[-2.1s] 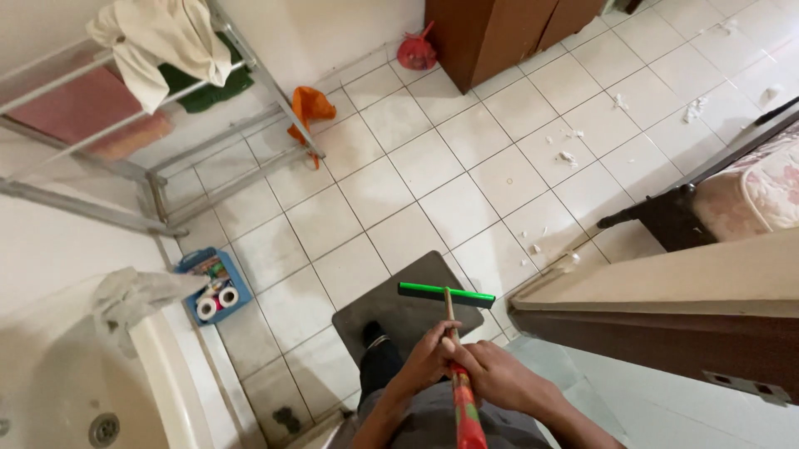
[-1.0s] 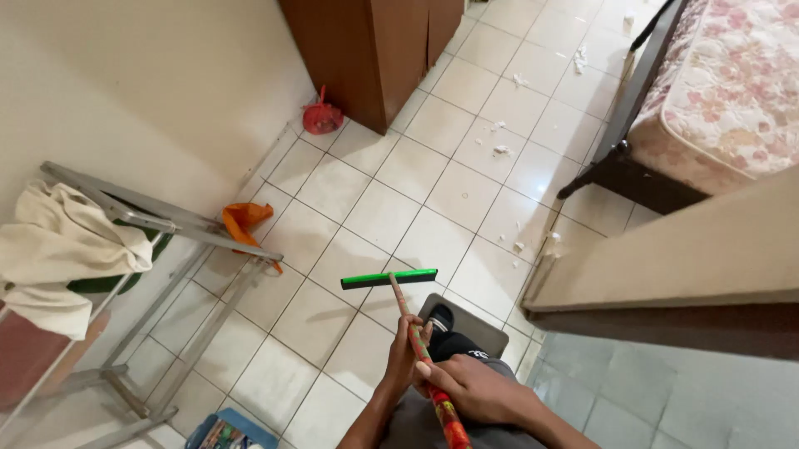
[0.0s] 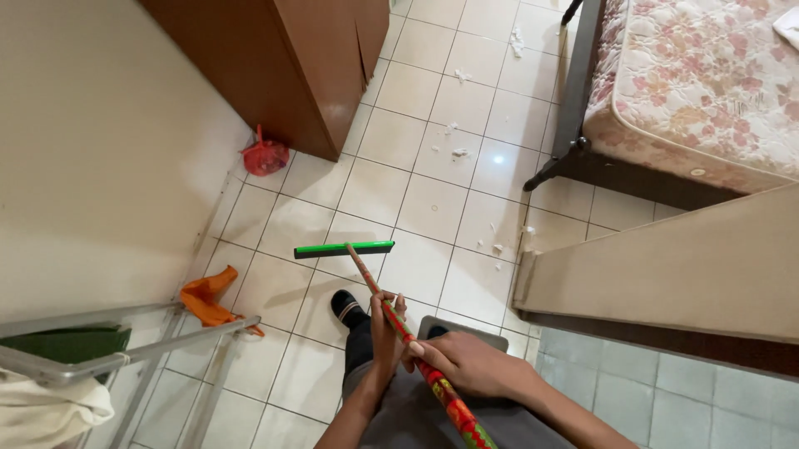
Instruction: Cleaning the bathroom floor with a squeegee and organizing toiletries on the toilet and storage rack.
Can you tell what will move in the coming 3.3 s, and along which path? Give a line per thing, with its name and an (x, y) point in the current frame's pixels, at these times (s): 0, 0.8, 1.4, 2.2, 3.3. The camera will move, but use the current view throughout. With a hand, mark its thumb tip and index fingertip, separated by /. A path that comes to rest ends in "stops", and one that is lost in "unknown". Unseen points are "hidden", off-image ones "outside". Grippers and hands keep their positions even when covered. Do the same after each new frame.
green squeegee with red patterned handle: (348, 249) (182, 147) (187, 137) (207, 123) (201, 100)
left hand: (401, 298)/(394, 300) (248, 201)/(245, 204) (190, 123)/(196, 134) (147, 20)/(159, 47) (140, 6)/(122, 13)
right hand: (413, 345)/(413, 374) (178, 213)/(198, 234) (139, 54)/(146, 65) (211, 46)/(222, 60) (147, 46)/(169, 57)

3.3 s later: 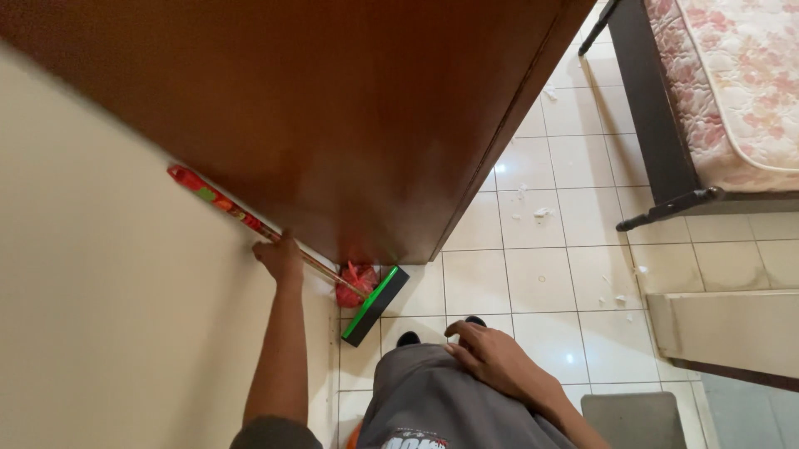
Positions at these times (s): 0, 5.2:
left hand: (288, 231)/(264, 240) outside

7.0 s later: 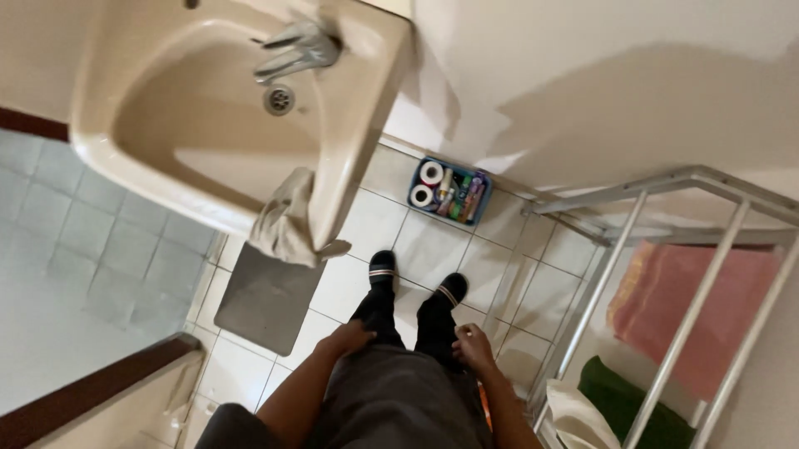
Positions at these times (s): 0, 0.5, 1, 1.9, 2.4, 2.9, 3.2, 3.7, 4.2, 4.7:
blue plastic basket of toiletries: (449, 192) (449, 192) (449, 192) (443, 228) (584, 296) (715, 305) (749, 312) (773, 327) (781, 328) (778, 321)
toilet paper roll in pink wrapper: (431, 173) (431, 173) (431, 173) (419, 214) (564, 259) (707, 249) (764, 259) (781, 266) (775, 267) (769, 263)
left hand: (375, 331)/(362, 329) (408, 286)/(400, 286) (413, 212)/(404, 203) (413, 211)/(409, 215) (566, 244)/(554, 238) unknown
right hand: (457, 326)/(457, 329) (457, 315)/(457, 321) (482, 244)/(487, 243) (472, 246)/(475, 251) (616, 359)/(605, 360) (696, 384)/(678, 373) (732, 398)/(723, 402) (751, 410)/(746, 406) (747, 403)/(738, 398) (748, 402)/(738, 396)

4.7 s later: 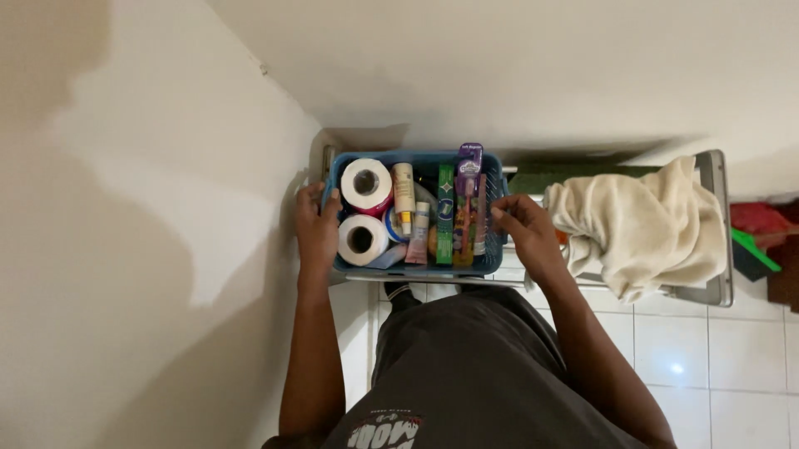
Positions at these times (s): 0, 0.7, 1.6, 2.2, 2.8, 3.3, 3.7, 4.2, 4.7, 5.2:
toilet paper roll in pink wrapper: (367, 186) (370, 186) (361, 182) (434, 218) (433, 210) (439, 209) (437, 219) (493, 207) (598, 308) (561, 343)
left hand: (336, 194)/(328, 187) (384, 218)/(368, 190) (373, 202)/(358, 184) (419, 229)/(413, 215) (418, 210)/(408, 190) (423, 211)/(411, 194) (420, 221)/(414, 206) (482, 198)/(472, 171) (604, 298)/(606, 278) (556, 317)/(543, 315)
right hand: (496, 213)/(494, 212) (488, 227)/(504, 211) (461, 250)/(476, 225) (473, 230)/(472, 221) (547, 364)/(534, 349) (564, 335)/(548, 328) (570, 334)/(579, 340) (553, 283)/(552, 269) (601, 333)/(623, 307) (546, 367)/(624, 354)

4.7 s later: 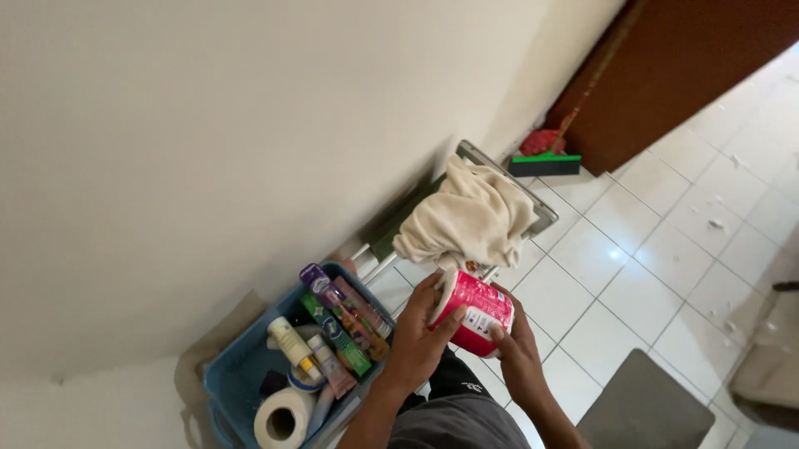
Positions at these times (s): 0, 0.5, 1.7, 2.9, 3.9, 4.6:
toilet paper roll in pink wrapper: (472, 312) (481, 352) (782, 405) outside outside outside
left hand: (461, 307)/(457, 288) (468, 335)/(464, 339) (783, 388)/(763, 387) outside outside outside
right hand: (494, 323)/(496, 289) (487, 384)/(520, 322) outside/(794, 411) outside outside outside

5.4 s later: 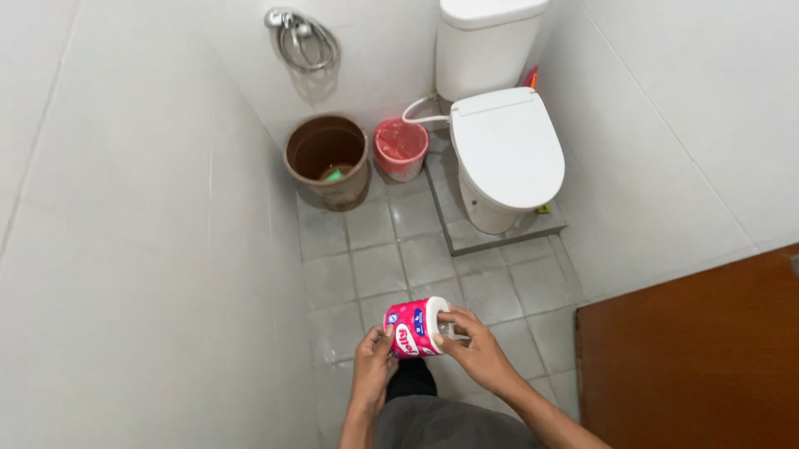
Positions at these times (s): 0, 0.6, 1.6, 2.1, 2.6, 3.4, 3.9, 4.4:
toilet paper roll in pink wrapper: (417, 327) (400, 134) outside outside outside outside stops
left hand: (390, 330)/(399, 330) (377, 123)/(382, 123) outside outside outside outside (442, 61)/(438, 71) (460, 122)/(456, 131)
right hand: (437, 336)/(437, 320) (423, 142)/(422, 132) outside/(457, 9) outside outside outside (468, 62)/(475, 70) (407, 194)/(410, 200)

